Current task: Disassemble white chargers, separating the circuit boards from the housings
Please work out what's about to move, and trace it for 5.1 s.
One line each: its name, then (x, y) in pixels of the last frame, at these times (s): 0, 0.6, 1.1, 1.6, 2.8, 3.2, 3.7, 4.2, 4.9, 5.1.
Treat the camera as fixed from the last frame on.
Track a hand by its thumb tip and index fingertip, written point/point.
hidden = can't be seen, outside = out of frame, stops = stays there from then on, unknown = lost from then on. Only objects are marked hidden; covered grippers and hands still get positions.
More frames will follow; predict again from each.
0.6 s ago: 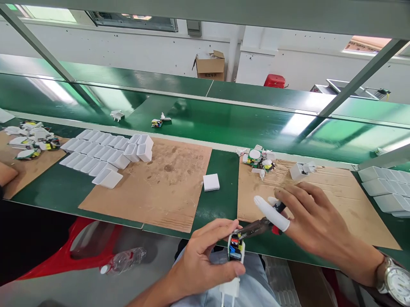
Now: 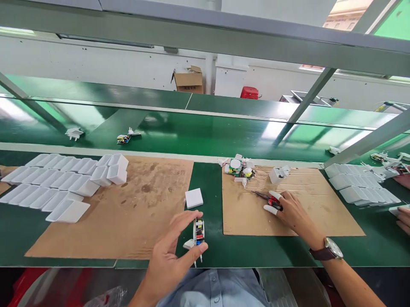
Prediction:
red and black pliers: (269, 200) (277, 205) stops
circuit board with white plug cap: (198, 235) (213, 229) (218, 209) (222, 195) (213, 198) (214, 198) (213, 197) (214, 198) (208, 204) (205, 203)
white charger housing: (194, 198) (194, 198) (194, 198) (200, 202) (201, 199) (202, 199) (202, 198) (203, 199) (211, 198) (211, 200)
left hand: (201, 241)/(198, 216) (218, 248)/(207, 216) (217, 240)/(203, 192) (213, 215)/(204, 190) (202, 207)/(207, 186) (202, 208)/(208, 187) (204, 207)/(208, 186) (207, 208)/(209, 187) (206, 210)/(206, 183) (208, 209)/(204, 182)
right hand: (270, 204)/(272, 194) (223, 236)/(219, 212) unknown

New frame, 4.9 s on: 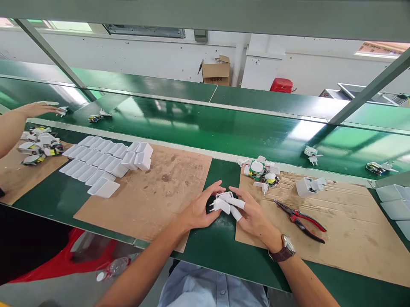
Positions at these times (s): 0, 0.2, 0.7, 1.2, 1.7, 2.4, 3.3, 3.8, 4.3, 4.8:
circuit board with white plug cap: (222, 204) (218, 202) (216, 198) (227, 186) hidden hidden (219, 193) (220, 190) hidden hidden
left hand: (219, 209)/(221, 182) (221, 209)/(219, 181) (216, 202)/(221, 193) (229, 216)/(223, 190) (232, 219)/(225, 191) (232, 218)/(225, 192) (217, 201)/(209, 181) (209, 200)/(204, 182) (229, 216)/(223, 191) (228, 214)/(223, 191)
right hand: (235, 207)/(224, 199) (234, 209)/(222, 201) (232, 208)/(224, 195) (230, 200)/(226, 195) (226, 205)/(221, 203) (228, 203)/(224, 199) (233, 205)/(225, 199) (228, 206)/(221, 200) (229, 199)/(224, 193) (229, 200)/(223, 195)

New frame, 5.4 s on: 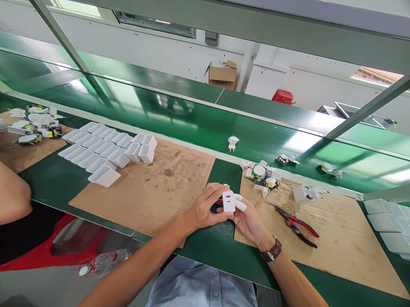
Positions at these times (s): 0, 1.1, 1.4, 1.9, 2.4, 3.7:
white charger housing: (229, 201) (231, 193) stops
circuit board with white plug cap: (286, 160) (286, 160) (286, 160) (278, 145) (279, 142) hidden
left hand: (233, 215)/(231, 189) (211, 172)/(211, 165) (226, 151)/(224, 147) (260, 148)/(258, 141) (277, 149)/(275, 140) (272, 155)/(272, 149)
right hand: (232, 200)/(227, 195) (220, 204)/(228, 188) (220, 206)/(225, 197) (216, 205)/(223, 196) (218, 205)/(224, 199) (221, 206)/(224, 201)

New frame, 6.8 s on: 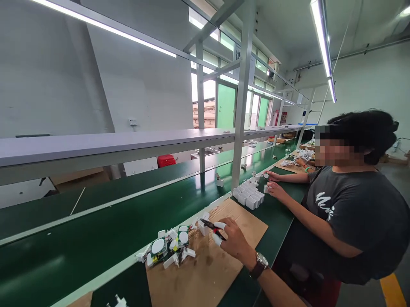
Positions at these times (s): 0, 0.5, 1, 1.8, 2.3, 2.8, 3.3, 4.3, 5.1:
red and black pliers: (215, 228) (230, 223) (235, 235) stops
white charger with loose plug cap: (203, 226) (203, 226) (203, 226) (203, 226) (203, 226) (207, 224) (190, 240) outside outside
metal tweezers: hidden hidden (253, 224) (251, 223) (250, 222) (259, 244) (237, 262) outside outside
right hand: (218, 235)/(213, 227) (231, 228)/(229, 225) (213, 282)/(205, 278) (255, 226)/(249, 225) (256, 223)/(249, 213) (259, 240)/(250, 230) (238, 255)/(231, 240) outside outside

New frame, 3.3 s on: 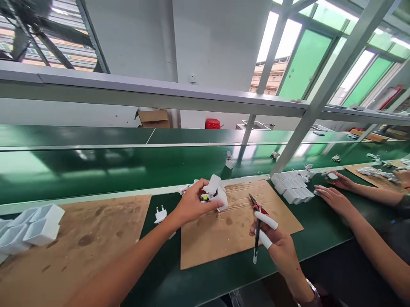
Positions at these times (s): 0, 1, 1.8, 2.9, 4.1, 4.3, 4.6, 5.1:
white charger with loose plug cap: (218, 195) (154, 261) (182, 251) (190, 251) stops
metal tweezers: (257, 236) (188, 274) (203, 264) (223, 267) (218, 263) (218, 263) (220, 264) (224, 265)
left hand: (222, 203)/(214, 190) (154, 248)/(161, 254) (187, 271)/(182, 236) (195, 266)/(190, 242) (200, 271)/(191, 244) (202, 274)/(190, 246) (204, 269)/(191, 247) (204, 268)/(190, 246)
right hand: (259, 230)/(256, 214) (179, 279)/(163, 266) (200, 263)/(190, 244) (213, 270)/(205, 257) (206, 264)/(198, 260) (206, 264)/(197, 259) (209, 266)/(201, 258) (209, 267)/(203, 258)

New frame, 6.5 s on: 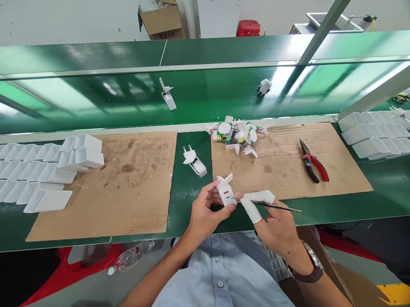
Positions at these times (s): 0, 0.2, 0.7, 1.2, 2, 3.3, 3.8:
metal tweezers: (268, 206) (272, 208) (263, 208) (261, 211) (258, 199) (266, 218) (261, 222)
right hand: (245, 204)/(240, 200) (248, 208)/(242, 202) (242, 205)/(235, 201) (243, 207)/(236, 203) (246, 202)/(238, 207) (244, 213)/(239, 205) (241, 213)/(234, 205)

